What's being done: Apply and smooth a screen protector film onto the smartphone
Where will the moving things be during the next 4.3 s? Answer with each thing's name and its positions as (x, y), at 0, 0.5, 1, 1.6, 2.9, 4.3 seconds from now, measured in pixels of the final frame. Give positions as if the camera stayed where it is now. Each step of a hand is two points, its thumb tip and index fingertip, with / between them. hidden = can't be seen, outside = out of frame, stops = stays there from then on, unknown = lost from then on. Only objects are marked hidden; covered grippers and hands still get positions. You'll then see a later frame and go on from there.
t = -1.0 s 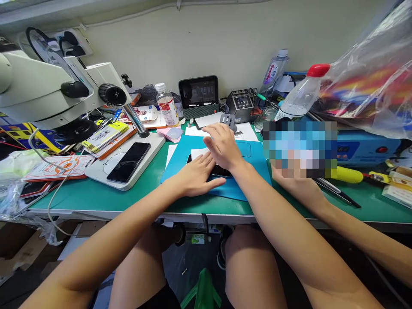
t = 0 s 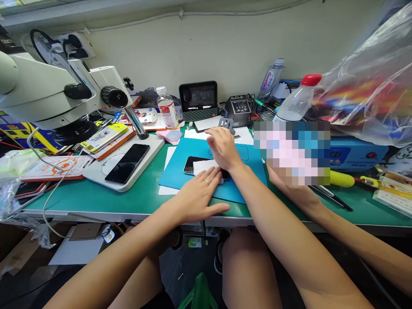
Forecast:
white cleaning cloth: (205, 168) (198, 167) (190, 163) (188, 160) (193, 166) (200, 167)
clear screen protector: (235, 154) (236, 154) (237, 154) (237, 153) (235, 151) (223, 149)
left hand: (231, 206)/(223, 173) (228, 201)/(214, 169) (222, 184)/(206, 160) (212, 180)/(200, 160) (218, 191)/(207, 168) (241, 198)/(223, 168)
right hand: (209, 138)/(202, 134) (209, 137)/(202, 134) (210, 137)/(203, 134) (211, 136)/(204, 134) (215, 134)/(207, 132) (215, 147)/(219, 139)

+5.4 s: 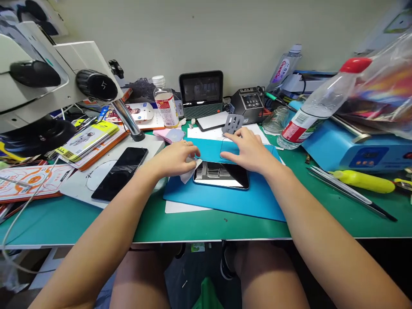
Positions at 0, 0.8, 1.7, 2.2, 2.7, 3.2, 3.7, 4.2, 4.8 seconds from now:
clear screen protector: (222, 151) (225, 151) (214, 147) (215, 146) (213, 145) (224, 149) (228, 146) (229, 158) (225, 162)
left hand: (196, 160)/(199, 159) (232, 164)/(216, 137) (214, 159)/(208, 122) (208, 157)/(206, 122) (205, 155)/(203, 128) (212, 163)/(218, 133) (217, 152)/(211, 135) (219, 160)/(226, 150) (220, 165)/(223, 149)
right hand: (222, 152)/(222, 137) (243, 119)/(245, 120) (231, 128)/(232, 134) (224, 133)/(228, 138) (226, 133)/(224, 136) (236, 140)/(236, 150) (242, 137)/(242, 149) (238, 155)/(234, 154) (231, 173)/(223, 150)

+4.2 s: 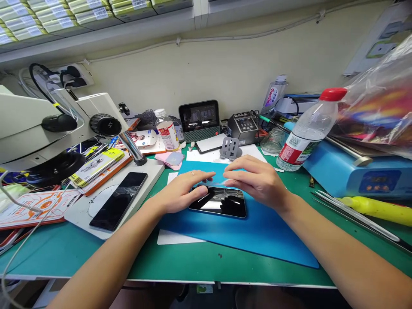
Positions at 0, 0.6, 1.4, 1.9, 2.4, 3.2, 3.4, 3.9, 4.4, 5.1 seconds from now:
clear screen protector: (219, 185) (217, 187) (219, 194) (219, 198) stops
left hand: (208, 187)/(217, 175) (212, 191)/(216, 173) (201, 212)/(206, 178) (199, 207)/(200, 178) (198, 211)/(201, 172) (199, 207)/(203, 173) (199, 208)/(203, 174) (199, 209)/(202, 173) (197, 213)/(197, 168) (192, 209)/(198, 172)
right hand: (227, 181)/(223, 181) (222, 201)/(215, 175) (231, 203)/(221, 177) (240, 215)/(222, 178) (239, 213)/(221, 180) (239, 214)/(224, 180) (239, 215)/(224, 181) (239, 215)/(225, 182) (238, 220)/(223, 177) (241, 212)/(224, 176)

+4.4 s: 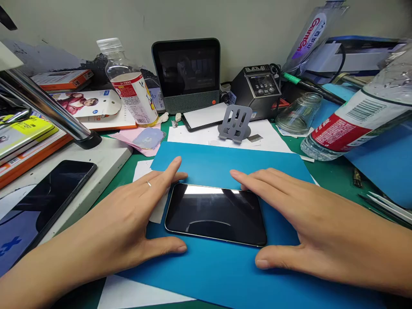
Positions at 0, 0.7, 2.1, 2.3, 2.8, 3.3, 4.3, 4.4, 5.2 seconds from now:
white cleaning cloth: (158, 209) (158, 209) (158, 209) (158, 209) (158, 209) (158, 209) (153, 194) (153, 196) (165, 216)
clear screen protector: (216, 214) (216, 212) (217, 211) (217, 211) (218, 211) (220, 199) stops
left hand: (180, 237)/(182, 158) (172, 229)/(182, 164) (180, 229)/(194, 177) (180, 232)/(191, 176) (182, 230)/(192, 180) (142, 181)/(153, 175) (158, 192)/(154, 196) (158, 191)/(154, 194) (158, 224)/(173, 225)
right hand: (255, 255)/(230, 173) (258, 236)/(231, 172) (261, 244)/(235, 188) (259, 242)/(235, 190) (261, 240)/(236, 192) (265, 217)/(237, 180) (285, 180)/(244, 166) (285, 179)/(244, 166) (288, 178)/(243, 166)

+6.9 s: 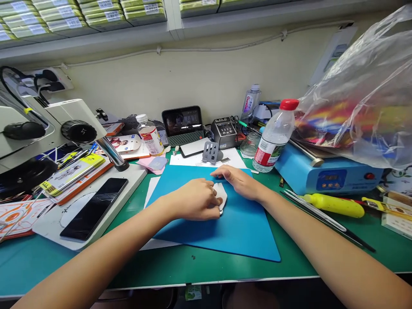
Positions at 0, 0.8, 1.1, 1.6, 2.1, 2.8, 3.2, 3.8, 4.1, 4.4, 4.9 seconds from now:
white cleaning cloth: (220, 196) (171, 195) (189, 192) (216, 191) (171, 195) (181, 188) (171, 199) (170, 200) (179, 206) (216, 205) (207, 213)
left hand: (218, 209)/(209, 211) (172, 206)/(159, 218) (190, 202)/(174, 212) (216, 200)/(203, 207) (171, 205)/(158, 218) (184, 195)/(169, 206) (174, 210)/(160, 221) (175, 210)/(161, 221) (183, 221)/(167, 233) (222, 217)/(205, 226) (198, 226)/(208, 222)

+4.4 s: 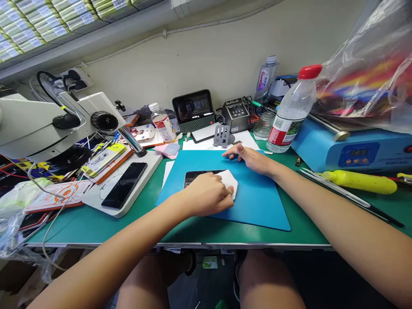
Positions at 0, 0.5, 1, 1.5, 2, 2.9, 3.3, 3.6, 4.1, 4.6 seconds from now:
white cleaning cloth: (229, 183) (219, 190) (210, 179) (188, 175) (216, 175) (203, 175) (205, 174) (205, 174) (191, 179) (185, 187)
left hand: (234, 193)/(219, 202) (212, 200)/(221, 198) (210, 180)/(205, 185) (217, 203)/(207, 173) (260, 210)/(236, 172) (239, 220)/(225, 176) (242, 222)/(227, 175) (245, 219)/(229, 174) (220, 226)/(211, 177) (206, 228)/(198, 181)

